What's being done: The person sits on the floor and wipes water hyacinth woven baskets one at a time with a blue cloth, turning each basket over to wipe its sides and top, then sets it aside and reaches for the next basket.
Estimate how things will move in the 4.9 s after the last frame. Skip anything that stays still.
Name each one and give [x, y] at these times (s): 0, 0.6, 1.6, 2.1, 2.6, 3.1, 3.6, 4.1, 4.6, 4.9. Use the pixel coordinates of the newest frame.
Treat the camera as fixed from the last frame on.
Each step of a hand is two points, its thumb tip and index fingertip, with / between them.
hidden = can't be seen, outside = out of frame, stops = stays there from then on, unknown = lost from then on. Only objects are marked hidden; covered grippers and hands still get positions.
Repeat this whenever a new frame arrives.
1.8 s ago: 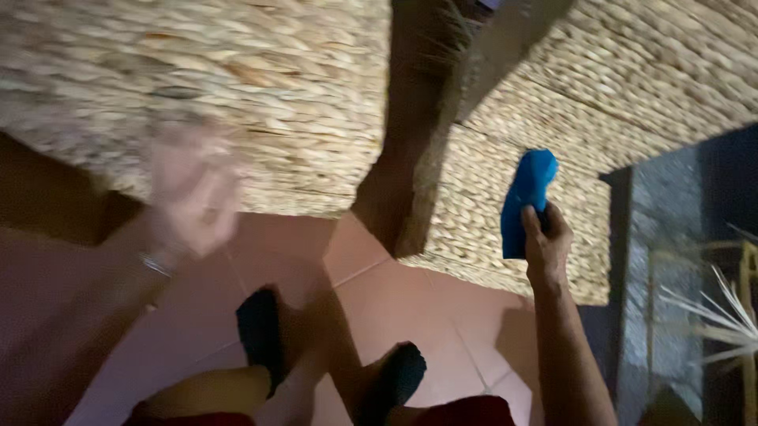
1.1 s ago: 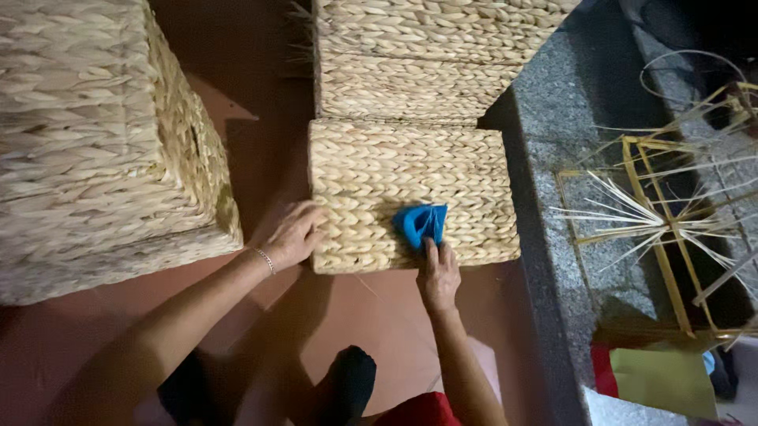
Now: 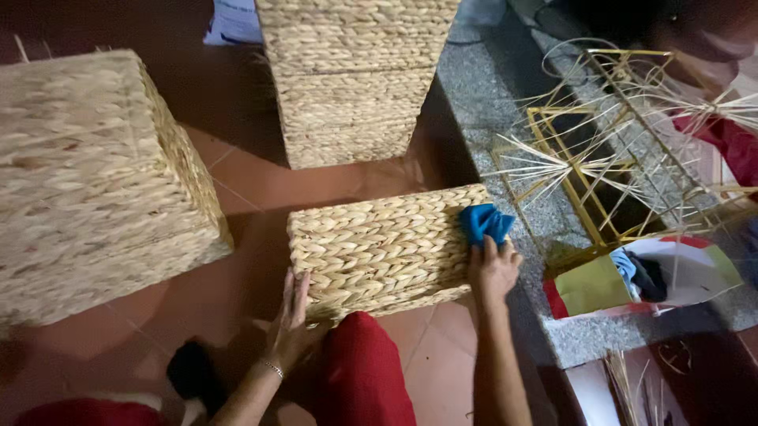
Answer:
blue cloth: [486, 224] [444, 211] [490, 213] [365, 246] [474, 226] [444, 222] [325, 273] [444, 230] stops
left hand: [333, 320]/[303, 269] [314, 313]/[313, 267] [326, 315]/[307, 264] [324, 315]/[297, 260] [320, 312]/[320, 290] [319, 297]/[316, 294] [306, 316]/[302, 312] [315, 299]/[311, 295] [309, 308]/[316, 299] [312, 308]/[316, 303]
right hand: [474, 247]/[481, 235] [449, 237]/[450, 219] [476, 232]/[483, 226] [403, 279]/[388, 258] [468, 250]/[473, 236] [443, 248]/[447, 232] [357, 309]/[347, 287] [445, 262]/[452, 245] stops

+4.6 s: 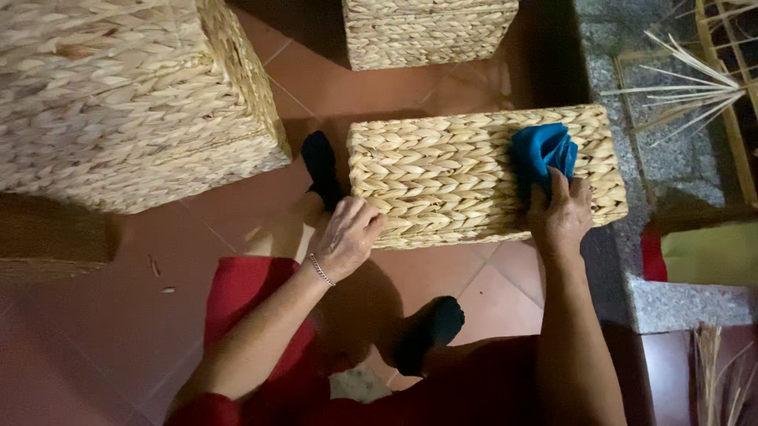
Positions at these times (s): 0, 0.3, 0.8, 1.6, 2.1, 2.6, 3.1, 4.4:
left hand: [374, 228]/[382, 220] [377, 229]/[382, 224] [377, 239]/[383, 225] [387, 227]/[381, 228] [378, 222]/[376, 221] [383, 244]/[377, 224] [380, 241]/[377, 228] [385, 236]/[389, 221]

